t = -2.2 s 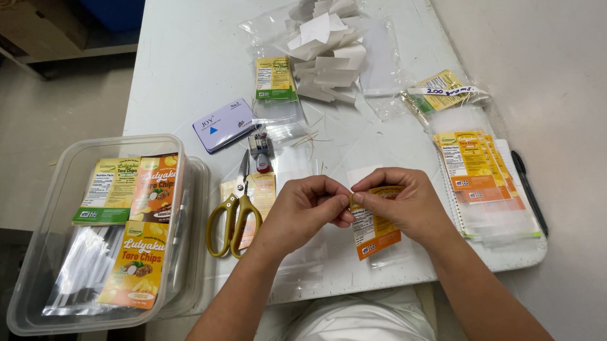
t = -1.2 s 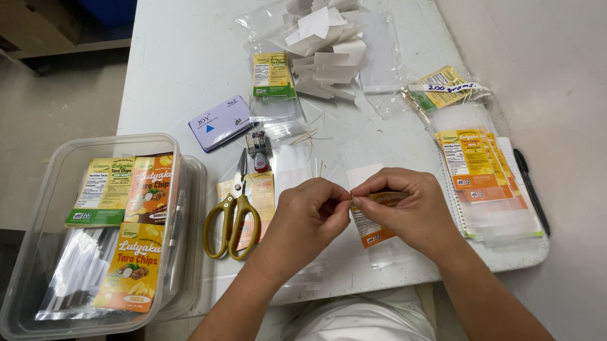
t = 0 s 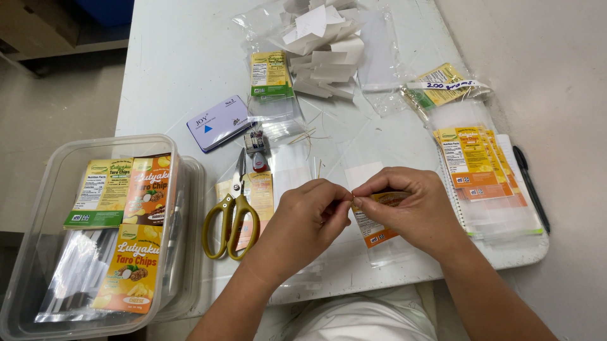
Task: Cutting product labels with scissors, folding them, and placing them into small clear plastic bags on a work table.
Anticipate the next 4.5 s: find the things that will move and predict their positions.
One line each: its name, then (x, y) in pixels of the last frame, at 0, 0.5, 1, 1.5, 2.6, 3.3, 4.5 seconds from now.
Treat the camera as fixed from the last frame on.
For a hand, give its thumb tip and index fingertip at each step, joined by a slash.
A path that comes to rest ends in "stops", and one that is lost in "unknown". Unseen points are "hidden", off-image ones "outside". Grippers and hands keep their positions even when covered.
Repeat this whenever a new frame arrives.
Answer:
left hand: (345, 205)/(349, 202) (346, 204)/(350, 203) (345, 206)/(350, 207) (346, 207)/(350, 209) stops
right hand: (357, 205)/(354, 197) (356, 206)/(353, 198) (355, 207)/(354, 199) (354, 209)/(353, 202) (351, 218)/(354, 209) (351, 217)/(353, 209) (350, 213)/(354, 205)

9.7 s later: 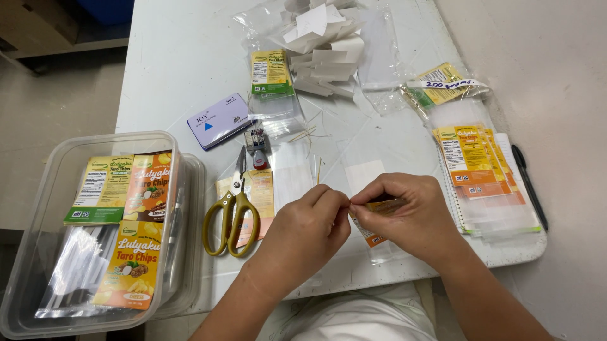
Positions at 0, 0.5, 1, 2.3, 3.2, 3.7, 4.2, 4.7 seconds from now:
yellow and orange product label: (376, 221) (377, 222) (376, 221) (341, 181) (362, 180) (360, 185) (359, 184) (374, 195)
left hand: (340, 211)/(338, 212) (343, 213)/(344, 210) (340, 212)/(342, 212) (355, 206)/(355, 206) (338, 186)/(336, 193) (335, 191)/(343, 181) (325, 191)/(342, 177) (357, 186)/(356, 184)
right hand: (354, 209)/(353, 208) (350, 210)/(353, 206) (353, 209)/(354, 207) (355, 202)/(361, 177) (377, 199)/(372, 180) (369, 208)/(357, 185) (368, 208)/(365, 174) (372, 182)/(374, 177)

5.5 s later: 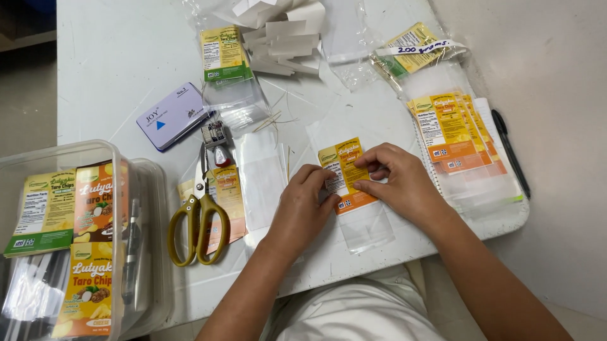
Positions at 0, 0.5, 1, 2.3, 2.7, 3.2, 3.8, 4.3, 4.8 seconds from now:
left hand: (335, 197)/(332, 176) (335, 197)/(333, 177) (336, 196)/(334, 176) (336, 198)/(330, 167) (336, 199)/(331, 167) (337, 202)/(331, 171) (324, 189)/(331, 190) (351, 218)/(340, 221) (282, 16)/(289, 8)
right hand: (358, 186)/(358, 165) (357, 186)/(360, 166) (359, 187)/(361, 167) (360, 186)/(359, 158) (357, 188)/(351, 166) (336, 162)/(336, 153) (337, 159)/(332, 155) (324, 161)/(332, 151) (335, 208)/(340, 150)

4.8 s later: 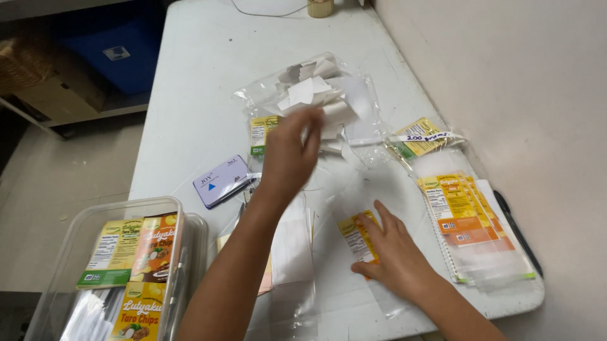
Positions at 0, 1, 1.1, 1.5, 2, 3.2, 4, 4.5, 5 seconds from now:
yellow and orange product label: (365, 241) (429, 211) (455, 205) (437, 229) stops
small clear plastic bag with white panel: (374, 256) (437, 228) (463, 222) (443, 244) stops
yellow-handled scissors: (235, 254) (235, 254) (236, 254) (234, 252) (223, 247) (206, 247) (210, 248) (233, 259) (226, 251)
small clear plastic bag with white panel: (293, 252) (293, 252) (293, 252) (293, 252) (292, 261) (308, 267) (342, 260) (331, 272) (331, 272)
white label backing paper: (313, 100) (301, 94) stops
left hand: (320, 122)/(324, 117) (228, 245)/(226, 219) (231, 264)/(224, 243) (252, 285)/(238, 257) (242, 265)/(233, 250) (204, 261)/(204, 246) (203, 263)/(202, 242) (237, 278)/(212, 252) (223, 294)/(209, 261)
right hand: (354, 270)/(359, 217) (453, 204)/(455, 174) (477, 196)/(479, 172) (340, 257)/(334, 231) (286, 290)/(295, 227) (314, 332)/(305, 286) (351, 334)/(352, 276) (249, 271)/(261, 225) (254, 245)/(253, 233)

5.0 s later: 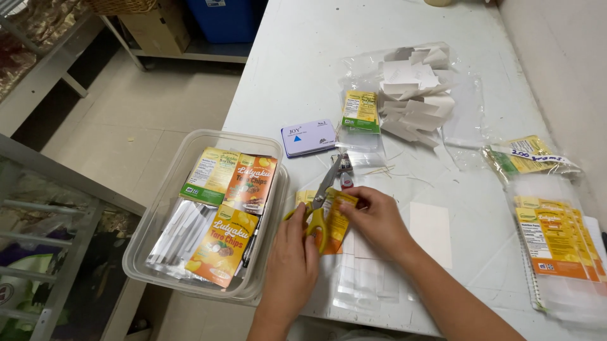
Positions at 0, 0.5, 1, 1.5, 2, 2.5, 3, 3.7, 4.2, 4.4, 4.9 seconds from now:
yellow-handled scissors: (317, 203) (325, 196) (349, 212) (368, 230) (368, 229) (366, 229) (364, 227) stops
yellow and orange product label: (332, 221) (372, 199) (418, 191) (433, 182) (435, 185) (434, 186) (434, 186) (431, 184) (425, 186) stops
left hand: (309, 239)/(303, 206) (350, 218)/(326, 188) (364, 228)/(360, 206) (372, 254)/(354, 206) (367, 257)/(355, 205) (365, 256)/(353, 204) (359, 259)/(353, 206) (357, 260)/(355, 210) (363, 250)/(355, 207) stops
right hand: (341, 205)/(340, 195) (396, 200)/(397, 204) (392, 199)/(395, 186) (404, 182)/(406, 165) (402, 183)/(408, 166) (402, 185)/(406, 167) (401, 185)/(404, 167) (400, 184)/(404, 167) (391, 187)/(395, 170) stops

